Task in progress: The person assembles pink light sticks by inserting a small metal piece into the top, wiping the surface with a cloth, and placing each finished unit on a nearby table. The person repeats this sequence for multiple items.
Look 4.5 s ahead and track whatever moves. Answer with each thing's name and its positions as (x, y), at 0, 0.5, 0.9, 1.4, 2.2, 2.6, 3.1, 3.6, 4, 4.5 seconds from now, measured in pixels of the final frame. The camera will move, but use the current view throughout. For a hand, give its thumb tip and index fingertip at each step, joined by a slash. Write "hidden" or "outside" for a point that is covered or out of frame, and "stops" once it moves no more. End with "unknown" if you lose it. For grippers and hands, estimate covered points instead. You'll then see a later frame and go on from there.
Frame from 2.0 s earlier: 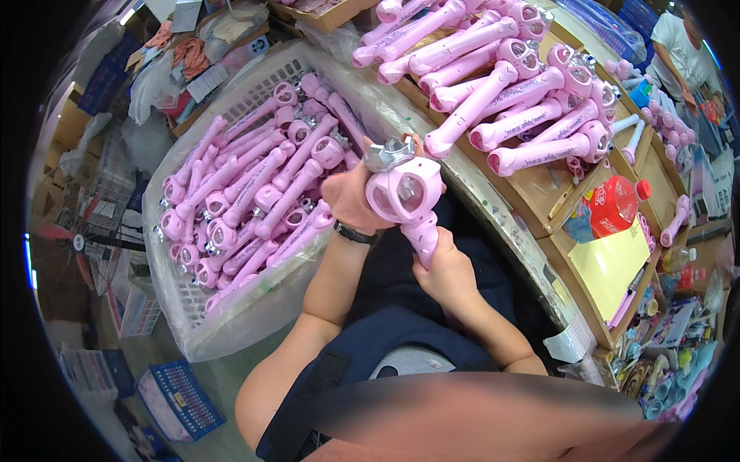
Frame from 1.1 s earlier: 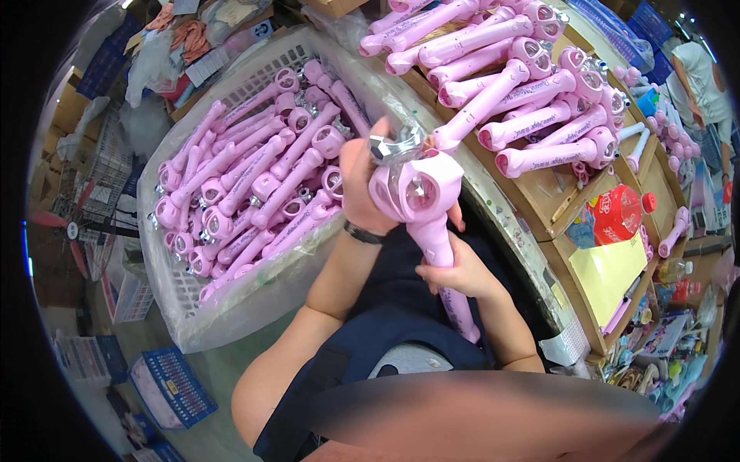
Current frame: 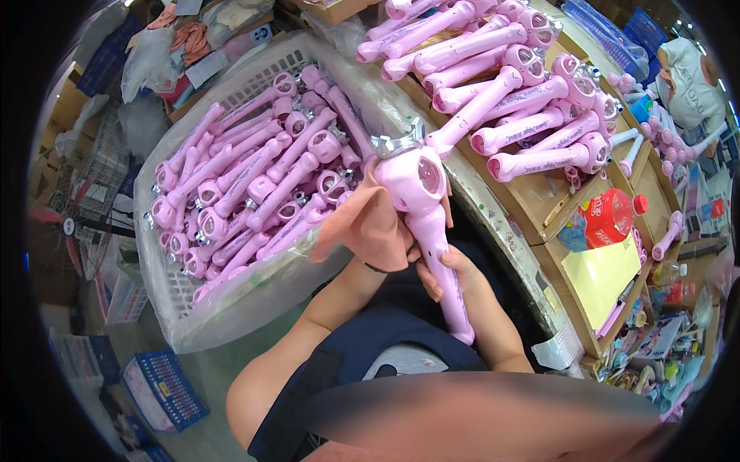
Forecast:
pink light stick with silver crown: (429, 231) (428, 231) (440, 227) (439, 249) (450, 264) (457, 267) (450, 244) (421, 206) (453, 200) (459, 202)
salmon wiping cloth: (368, 225) (373, 232) (377, 232) (367, 246) (372, 229) (384, 234) (383, 226) (362, 196) (392, 217) (392, 216)
left hand: (419, 210)/(415, 187) (428, 200)/(392, 157) (402, 221)/(405, 206) (395, 233)/(386, 188) (425, 222)/(410, 183) (442, 223)/(434, 184) (418, 200)/(415, 177) (350, 148)/(413, 138) (384, 169)/(445, 177) (388, 174)/(445, 185)
right hand: (446, 256)/(411, 255) (412, 248)/(429, 231) (434, 245)/(448, 229) (420, 263)/(439, 242) (436, 301)/(434, 283) (450, 314)/(442, 297) (449, 289)/(443, 283) (435, 227)/(417, 243) (458, 210)/(436, 215) (462, 211)/(442, 223)

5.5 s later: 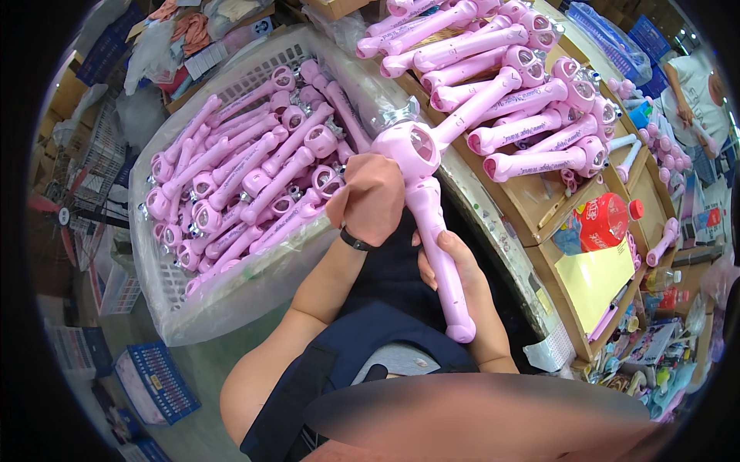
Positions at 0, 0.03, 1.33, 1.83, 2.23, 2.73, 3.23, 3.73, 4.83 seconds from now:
pink light stick with silver crown: (427, 214) (427, 214) (378, 194) (360, 182) (511, 141) (527, 123) (498, 122) (512, 121) (512, 121)
pink light stick with silver crown: (349, 119) (349, 119) (349, 119) (349, 119) (349, 119) (349, 119) (349, 119) (362, 125) (373, 181)
salmon wiping cloth: (369, 199) (369, 199) (346, 191) (348, 190) (333, 185) (331, 199) (231, 179) (244, 195) (351, 175)
left hand: (394, 185)/(384, 184) (393, 186)/(385, 185) (361, 161)/(400, 169) (335, 147)/(385, 161) (352, 152)/(367, 156) (325, 167)/(343, 164) (214, 155)/(234, 143) (264, 170)/(258, 165) (397, 167)/(407, 168)
right hand: (443, 232)/(416, 243) (445, 232)/(417, 244) (389, 237)/(420, 188) (380, 262)/(401, 214) (471, 178)/(522, 155) (511, 110)/(538, 123) (517, 117)/(549, 109) (359, 146)/(370, 127) (403, 260)/(416, 232)

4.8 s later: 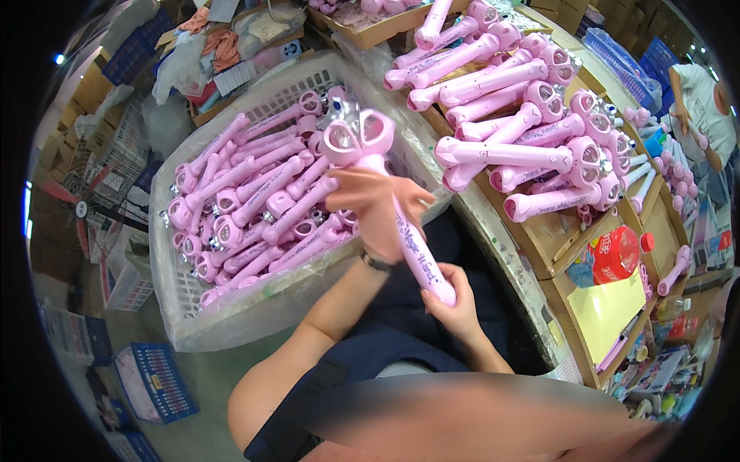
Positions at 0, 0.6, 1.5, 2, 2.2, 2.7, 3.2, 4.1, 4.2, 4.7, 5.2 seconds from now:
pink light stick with silver crown: (397, 211) (390, 216) (418, 207) (462, 229) (470, 228) (483, 244) (515, 250) (510, 255) (469, 268) (446, 270) (437, 278)
salmon wiping cloth: (376, 206) (368, 216) (407, 255) (427, 278) (431, 278) (437, 290) (432, 322) (433, 261) (403, 247) (395, 248) (377, 240)
left hand: (421, 200)/(430, 201) (375, 204)/(411, 223) (447, 269)/(453, 268) (465, 286)/(461, 281) (469, 280)/(459, 269) (470, 290)/(468, 278) (454, 302)/(456, 290) (475, 271)/(469, 266) (455, 249)/(444, 227) (437, 226)/(421, 204) (431, 228)/(434, 209)
right hand: (422, 289)/(435, 262) (429, 303)/(437, 285) (464, 280)/(466, 256) (468, 238)/(491, 191) (474, 238)/(496, 195) (517, 210)/(507, 200) (581, 225)/(541, 195) (488, 255)/(508, 232) (455, 279)/(481, 243) (437, 296)/(467, 259) (432, 303)/(448, 267)

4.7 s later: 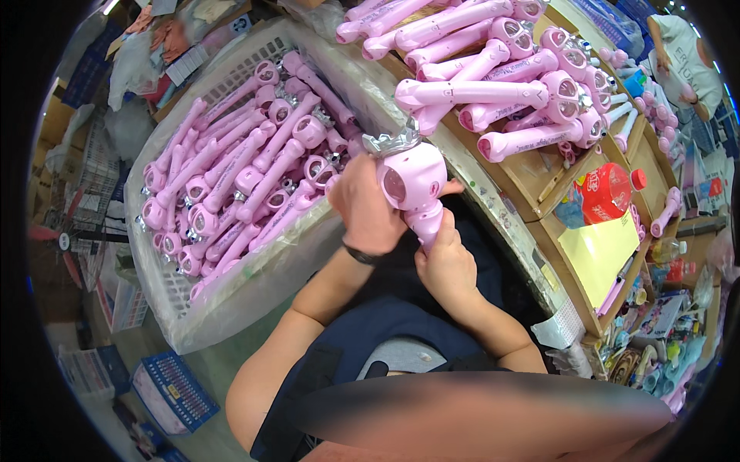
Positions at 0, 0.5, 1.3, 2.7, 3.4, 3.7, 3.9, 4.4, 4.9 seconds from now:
pink light stick with silver crown: (424, 222) (415, 231) (416, 234) (430, 233) (418, 215) (422, 207) (421, 209) (381, 184) (391, 199)
salmon wiping cloth: (365, 204) (345, 199) (347, 219) (367, 206) (364, 206) (363, 200) (363, 202) (357, 191) (363, 198)
left hand: (407, 175)/(386, 154) (400, 178)/(402, 158) (392, 182)/(377, 159) (423, 197)/(417, 171) (396, 170)/(421, 163) (391, 178)/(394, 159) (390, 178)/(395, 167) (402, 186)/(401, 149) (393, 185)/(392, 166)
right hand: (420, 251)/(446, 207) (415, 259)/(427, 218) (408, 255)/(428, 223) (459, 257)/(412, 249) (422, 221)/(410, 223) (406, 230)/(416, 216) (405, 233)/(411, 220) (396, 217)/(405, 177) (418, 155)/(439, 110)

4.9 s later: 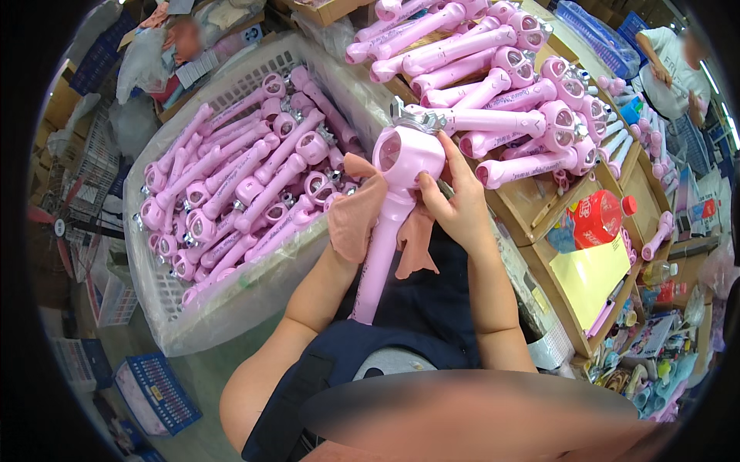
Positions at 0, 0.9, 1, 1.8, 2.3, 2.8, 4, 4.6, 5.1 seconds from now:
pink light stick with silver crown: (391, 219) (388, 188) (389, 187) (372, 191) (389, 199) (383, 201) (387, 199) (388, 199) (375, 212)
salmon wiping cloth: (363, 217) (371, 219) (373, 220) (331, 199) (366, 220) (361, 222) (366, 221) (363, 213) (349, 209)
left hand: (393, 206)/(393, 187) (393, 182)/(401, 203) (396, 187)/(404, 207) (406, 169)/(378, 150) (409, 208)/(408, 210) (408, 213)/(394, 204) (386, 213)/(385, 200) (397, 185)/(412, 210) (384, 190)/(386, 181)
right hand: (419, 179)/(441, 136) (379, 268)/(387, 248) (381, 270)/(388, 249) (385, 285)/(387, 270) (386, 299)/(379, 286) (384, 299)/(378, 281) (381, 285)/(396, 232) (377, 293)/(390, 256) (376, 301)/(387, 263)

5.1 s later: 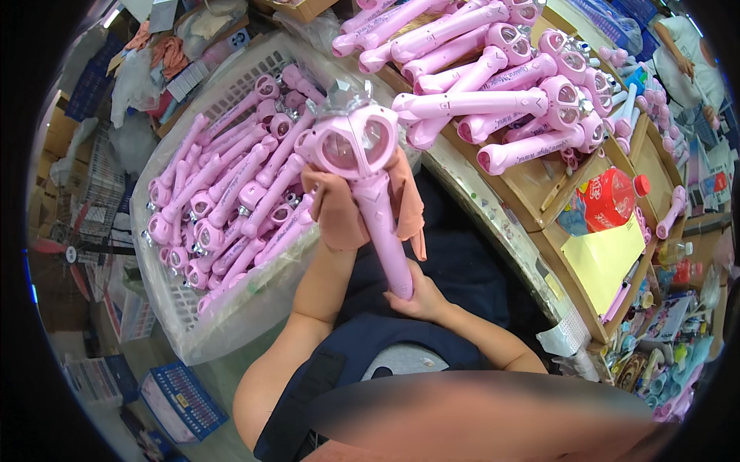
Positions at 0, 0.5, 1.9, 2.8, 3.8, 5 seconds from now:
pink light stick with silver crown: (376, 208) (383, 206) (373, 223) (381, 229) (357, 200) (393, 197)
salmon wiping cloth: (345, 210) (366, 225) (333, 208) (352, 230) (362, 224) (361, 205)
small screwdriver: hidden hidden (461, 236) (449, 234) (466, 238) (440, 255)
left hand: (378, 188)/(381, 177) (400, 221)/(407, 213) (385, 176)/(381, 153) (397, 213)/(381, 184) (386, 190)/(376, 153) (387, 173)/(410, 156)
right hand: (386, 297)/(395, 257) (385, 295)/(396, 258) (472, 254)/(482, 243) (451, 243)/(456, 232) (461, 242)/(459, 254) (396, 280)/(414, 262)

